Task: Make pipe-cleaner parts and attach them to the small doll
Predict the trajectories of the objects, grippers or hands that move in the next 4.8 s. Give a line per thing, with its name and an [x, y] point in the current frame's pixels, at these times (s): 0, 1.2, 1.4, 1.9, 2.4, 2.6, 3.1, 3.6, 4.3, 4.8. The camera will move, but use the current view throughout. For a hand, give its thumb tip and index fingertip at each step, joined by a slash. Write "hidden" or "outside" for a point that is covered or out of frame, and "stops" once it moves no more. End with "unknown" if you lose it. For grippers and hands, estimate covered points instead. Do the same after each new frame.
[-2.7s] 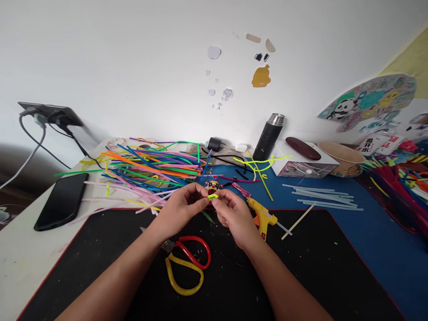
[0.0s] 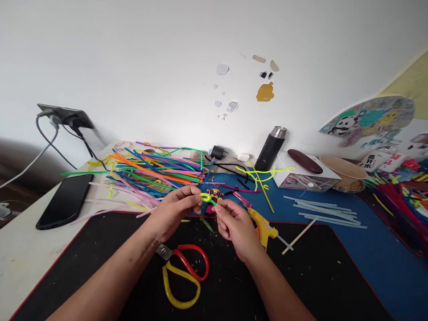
green and yellow pipe-cleaner piece: [208, 198] [213, 202] [213, 203] [213, 202] [213, 202] [213, 202] [213, 200] [215, 202] stops
left hand: [204, 197]/[199, 197] [211, 203]/[206, 205] [212, 204]/[207, 206] [213, 203]/[208, 206] [213, 203]/[208, 206] [212, 203]/[208, 205] [212, 202]/[207, 204] [214, 204]/[209, 207] [217, 208]/[215, 197] [212, 208]/[214, 203]
right hand: [214, 203]/[216, 211] [220, 201]/[214, 199] [220, 201]/[213, 199] [219, 203]/[212, 199] [218, 204]/[211, 200] [217, 204]/[211, 200] [216, 204]/[212, 200] [217, 203]/[213, 206] [216, 204]/[213, 210] [214, 207]/[210, 212]

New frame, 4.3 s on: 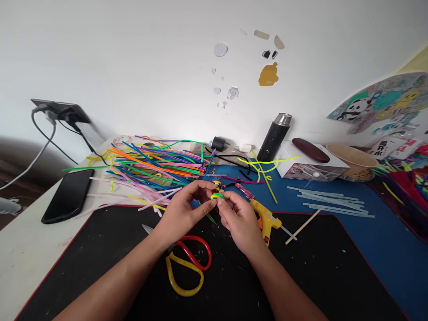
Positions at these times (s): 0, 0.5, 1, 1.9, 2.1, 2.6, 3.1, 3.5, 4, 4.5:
left hand: [218, 200]/[215, 189] [213, 200]/[215, 195] [210, 198]/[211, 197] [211, 196]/[209, 194] [212, 195]/[209, 194] [212, 194]/[208, 192] [210, 191]/[206, 191] [210, 192]/[207, 192] [213, 194]/[209, 193] [216, 197]/[211, 195]

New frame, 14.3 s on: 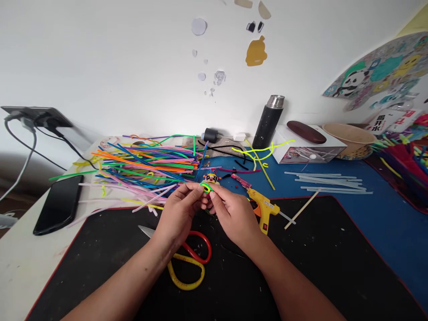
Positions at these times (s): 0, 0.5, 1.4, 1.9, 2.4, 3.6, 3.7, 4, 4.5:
left hand: [207, 187]/[202, 190] [209, 187]/[203, 192] [211, 193]/[204, 193] [214, 194]/[210, 190] [208, 196]/[208, 189] [213, 195]/[207, 191] stops
right hand: [212, 194]/[204, 184] [211, 190]/[203, 190] [211, 193]/[205, 193] [216, 192]/[213, 200] [212, 199]/[214, 210] [214, 189]/[211, 201] [214, 190]/[210, 200] [214, 189]/[211, 203] [216, 188]/[214, 198]

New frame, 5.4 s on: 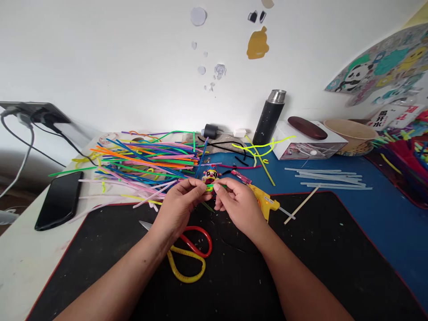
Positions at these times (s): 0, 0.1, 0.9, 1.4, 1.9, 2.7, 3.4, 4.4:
green and yellow pipe-cleaner piece: [209, 188] [209, 187] [205, 179] [192, 170] [189, 169] [171, 159] [187, 171] [201, 186]
scissors with red and yellow handles: [178, 243] [178, 243] [178, 243] [178, 244] [179, 243] [216, 251] [216, 232] [217, 224]
left hand: [209, 185]/[204, 188] [209, 184]/[204, 187] [199, 177]/[194, 181] [186, 171]/[184, 172] [184, 169]/[178, 170] [169, 162]/[162, 163] [183, 168]/[179, 173] [200, 183]/[195, 186]
right hand: [214, 185]/[210, 188] [214, 186]/[210, 188] [222, 179]/[217, 176] [188, 263]/[185, 243] [197, 260]/[186, 246] [205, 265]/[205, 248] [209, 221]/[203, 222] [198, 214]/[203, 216]

